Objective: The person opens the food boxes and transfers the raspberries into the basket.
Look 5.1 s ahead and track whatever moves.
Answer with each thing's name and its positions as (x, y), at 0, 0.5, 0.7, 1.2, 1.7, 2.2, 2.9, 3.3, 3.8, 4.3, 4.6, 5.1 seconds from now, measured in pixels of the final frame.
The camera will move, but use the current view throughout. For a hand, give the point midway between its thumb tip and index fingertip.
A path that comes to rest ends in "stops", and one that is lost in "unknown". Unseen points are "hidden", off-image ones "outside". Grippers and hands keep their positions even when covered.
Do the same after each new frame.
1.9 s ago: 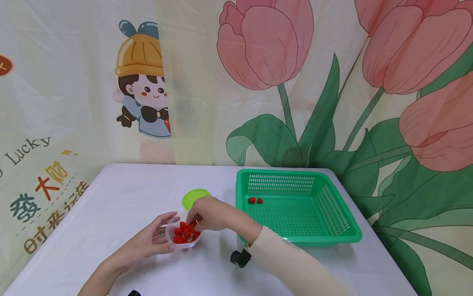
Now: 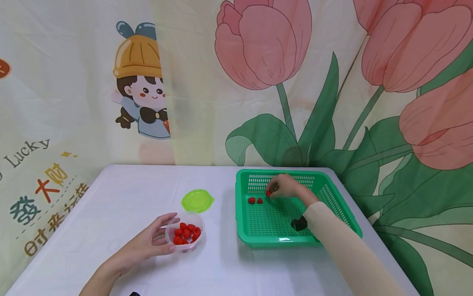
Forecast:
right hand: (256, 193) (256, 198) (256, 198) (256, 200) (251, 190) (223, 189) (192, 209) (182, 218) (177, 225) (172, 234) (169, 238) (168, 240)

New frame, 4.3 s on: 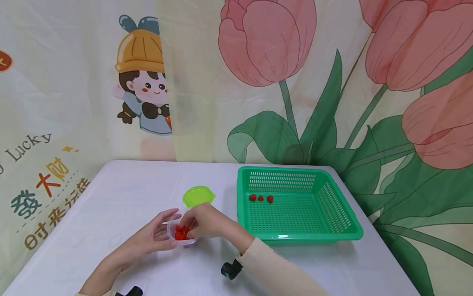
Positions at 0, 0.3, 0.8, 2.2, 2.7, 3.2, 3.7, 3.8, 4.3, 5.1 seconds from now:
small red raspberry: hidden hidden (183, 234) (185, 220) (220, 186) (254, 173) (270, 182) (272, 184) (277, 191) (278, 197)
right hand: (173, 229) (170, 234) (169, 235) (175, 217) (207, 187) (241, 173) (258, 182) (259, 184) (264, 190) (265, 195)

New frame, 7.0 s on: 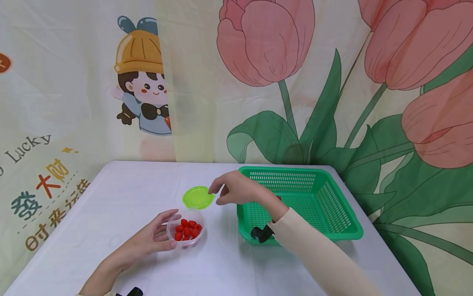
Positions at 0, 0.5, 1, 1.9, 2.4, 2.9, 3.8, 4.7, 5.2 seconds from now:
small red raspberry: hidden hidden hidden hidden (191, 227) (192, 228) (198, 216) (268, 180) (285, 187)
right hand: (202, 198) (189, 213) (183, 220) (180, 228) (181, 232) (181, 234) (187, 216) (256, 180) (272, 187)

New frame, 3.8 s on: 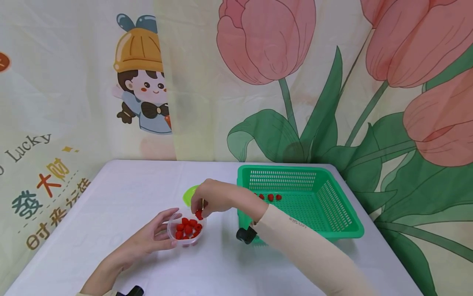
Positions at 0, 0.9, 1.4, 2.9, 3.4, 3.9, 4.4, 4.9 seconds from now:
small red raspberry: (199, 215) (269, 179) (286, 186) (287, 197) stops
right hand: (187, 215) (256, 179) (272, 185) (274, 195) (274, 190) (256, 183) (227, 189) (198, 202)

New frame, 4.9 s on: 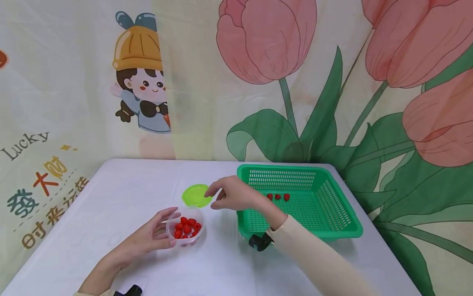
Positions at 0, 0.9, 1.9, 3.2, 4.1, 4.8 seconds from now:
right hand: (197, 201) (176, 224) (171, 236) (172, 239) (171, 239) (175, 232)

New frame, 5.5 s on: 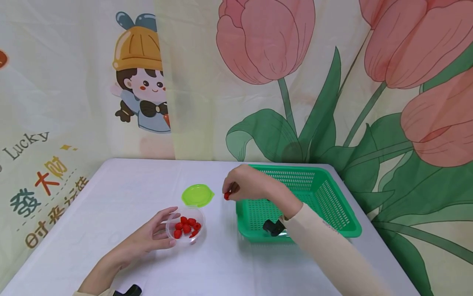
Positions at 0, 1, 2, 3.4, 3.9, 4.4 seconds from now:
small red raspberry: (227, 195) (282, 183) (292, 195) stops
right hand: (215, 197) (270, 183) (280, 194) (276, 186) (244, 182) (207, 195)

